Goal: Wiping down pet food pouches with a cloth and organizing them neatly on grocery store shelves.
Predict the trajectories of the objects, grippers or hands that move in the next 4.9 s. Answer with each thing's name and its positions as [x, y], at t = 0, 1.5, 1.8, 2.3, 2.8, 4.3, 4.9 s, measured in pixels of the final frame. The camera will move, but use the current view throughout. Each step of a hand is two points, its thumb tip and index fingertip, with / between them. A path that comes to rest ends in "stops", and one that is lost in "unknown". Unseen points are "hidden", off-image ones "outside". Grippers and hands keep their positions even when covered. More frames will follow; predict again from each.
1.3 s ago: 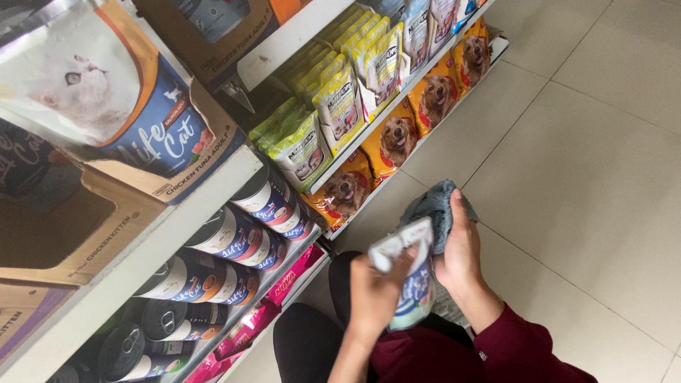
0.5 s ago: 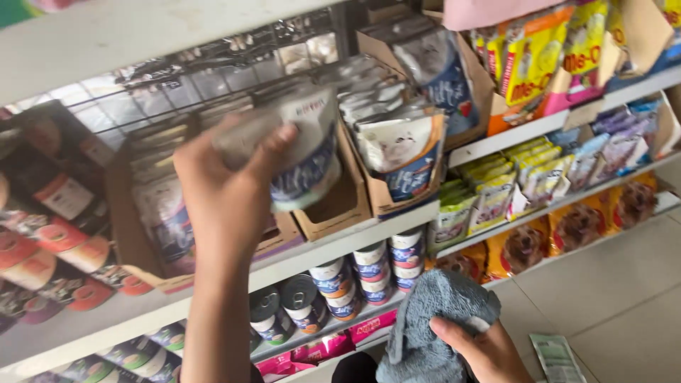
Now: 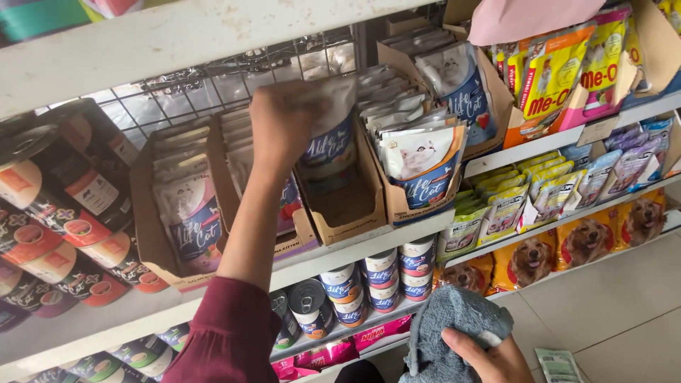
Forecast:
blue-gray cloth: [452, 335] [482, 329] [567, 310] [585, 369] [517, 371] [539, 303] [517, 313]
Life Cat kitten food pouch: [326, 133] [341, 152] hidden hidden hidden hidden hidden
Life Cat kitten food pouch: hidden hidden hidden [490, 342] [490, 342] [503, 308] [471, 353]
left hand: [318, 111]/[327, 84] [459, 276]/[450, 264] [550, 314]/[553, 303] [573, 360]/[558, 342] [511, 336]/[509, 338] [505, 316]/[524, 314] [543, 302]/[549, 293]
right hand: [449, 333]/[455, 307] [484, 315]/[477, 291] [584, 332]/[574, 293] [585, 357]/[587, 375] [481, 364]/[479, 343] [539, 317]/[545, 289] [539, 322]/[534, 289]

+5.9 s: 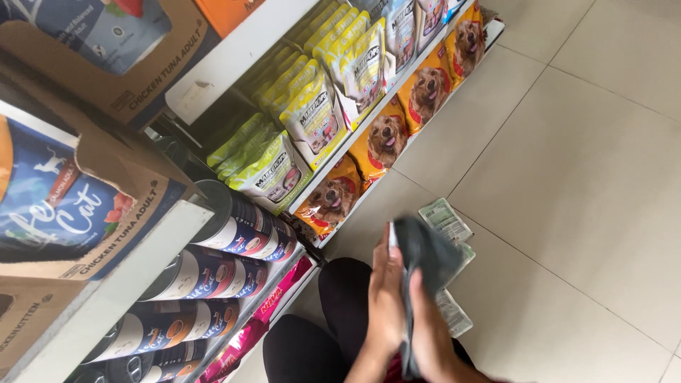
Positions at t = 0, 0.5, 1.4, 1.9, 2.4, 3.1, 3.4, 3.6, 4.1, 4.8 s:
blue-gray cloth: [426, 261] [420, 267] [415, 248] [368, 233] [421, 188] [429, 222] [418, 267] [450, 231] [395, 182] [373, 227]
Life Cat kitten food pouch: [400, 277] [403, 288] [386, 273] [412, 280] [412, 246] [367, 212] [349, 227] [333, 221] [392, 284] [359, 220]
left hand: [392, 251]/[389, 226] [397, 252]/[393, 227] [403, 215]/[382, 175] [444, 241]/[409, 178] [436, 251]/[404, 204] [346, 202]/[314, 175] [324, 210]/[352, 170] [281, 199]/[311, 155] [371, 233]/[392, 208] [356, 206]/[337, 172]
right hand: [416, 278]/[399, 266] [418, 272]/[401, 258] [407, 270]/[394, 243] [414, 187]/[407, 194] [448, 164]/[427, 192] [416, 227]/[404, 205] [396, 229]/[395, 215] [466, 246]/[455, 226] [394, 231]/[386, 238] [381, 251]/[362, 224]

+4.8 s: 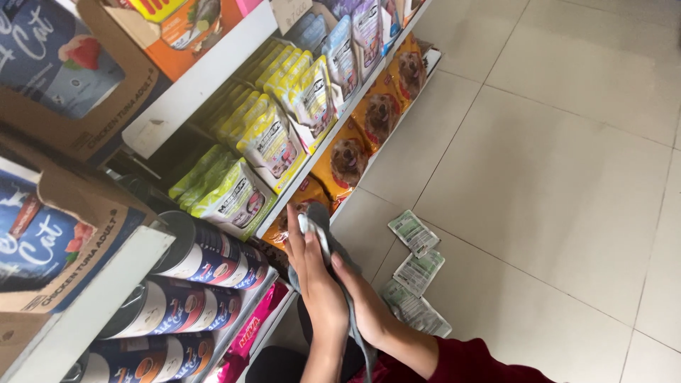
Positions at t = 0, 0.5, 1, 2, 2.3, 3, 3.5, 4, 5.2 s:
blue-gray cloth: [332, 255] [379, 328] [344, 295] outside outside [258, 366] [403, 260] [411, 263] [392, 250]
Life Cat kitten food pouch: [315, 250] [334, 246] outside outside outside outside hidden hidden hidden
Life Cat kitten food pouch: [399, 298] hidden hidden hidden hidden hidden hidden hidden [383, 256]
left hand: [307, 237]/[290, 206] [347, 235]/[337, 213] outside outside outside outside [373, 263]/[367, 240] [395, 287]/[391, 271] [363, 254]/[362, 245]
right hand: [340, 277]/[323, 253] [343, 245]/[349, 261] [371, 237]/[373, 245] outside outside [239, 295]/[246, 258] [381, 210]/[387, 217] [398, 276]/[407, 275] [396, 266]/[388, 256]

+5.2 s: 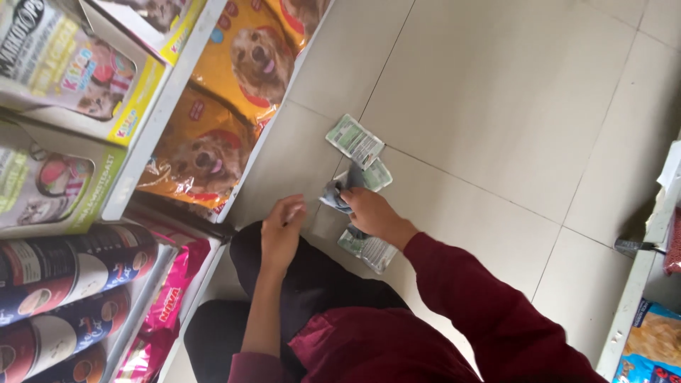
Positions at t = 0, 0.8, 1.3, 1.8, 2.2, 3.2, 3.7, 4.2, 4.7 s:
blue-gray cloth: [346, 189] [360, 135] [302, 150] [267, 226] [224, 251] [225, 289] [268, 311] [346, 238] [252, 251]
Life Cat kitten food pouch: [335, 198] [297, 226] [302, 278] [287, 280] [182, 234] [154, 283] [174, 234] [116, 295] [194, 306]
left hand: [302, 208]/[302, 195] [257, 218]/[297, 211] [243, 250]/[312, 210] [233, 242]/[292, 207] [118, 229]/[184, 171] [65, 337]/[113, 194] [89, 319]/[80, 200] outside/[25, 213] [167, 337]/[169, 227]
right hand: [353, 207]/[342, 196] [379, 95]/[391, 134] [259, 231]/[264, 219] [245, 308]/[278, 246] [221, 341]/[209, 279] [217, 380]/[208, 278] [249, 245]/[243, 230] [338, 282]/[336, 251] [256, 368]/[266, 282]

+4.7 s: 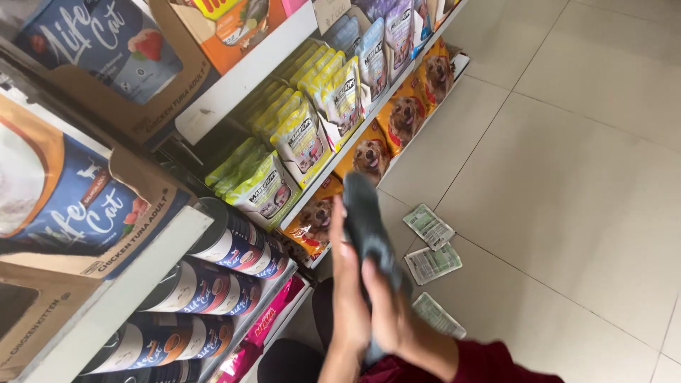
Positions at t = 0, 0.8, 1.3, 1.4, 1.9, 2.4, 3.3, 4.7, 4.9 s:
blue-gray cloth: [370, 234] [368, 240] [368, 322] [369, 317] [416, 253] [363, 252] outside hidden [346, 198]
Life Cat kitten food pouch: [349, 245] [359, 238] [364, 235] [354, 240] [325, 233] [383, 239] outside hidden hidden
left hand: [345, 248]/[338, 204] [319, 260]/[343, 222] [354, 232]/[320, 192] [341, 234]/[309, 199] [300, 233]/[324, 212] [399, 254]/[395, 218] outside [13, 275]/[23, 286] [255, 255]/[254, 247]
right hand: [360, 309]/[371, 260] [359, 292]/[335, 238] [357, 276]/[351, 276] [359, 273]/[356, 254] [388, 292]/[381, 284] [407, 170]/[401, 197] outside unknown

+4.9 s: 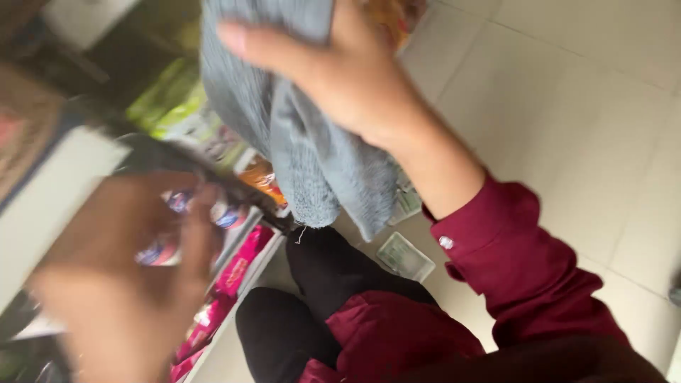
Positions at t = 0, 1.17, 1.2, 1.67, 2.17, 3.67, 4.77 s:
blue-gray cloth: [303, 122] [409, 236] [408, 238] [375, 175] [363, 163] [339, 201] [323, 206]
Life Cat kitten food pouch: [405, 259] [392, 256] [391, 255] [339, 163] hidden [324, 180] [321, 184]
left hand: [197, 194]/[194, 185] [387, 221]/[380, 216] [386, 216]/[379, 214] [321, 166]/[346, 166] [317, 185]/[333, 168] [299, 169]/[328, 142] [284, 175]/[313, 148]
right hand: [260, 57]/[258, 4] [387, 235]/[383, 225] [386, 234]/[382, 223] [357, 204]/[348, 188] [330, 201]/[325, 168] [309, 242]/[308, 192] [307, 229]/[303, 196]

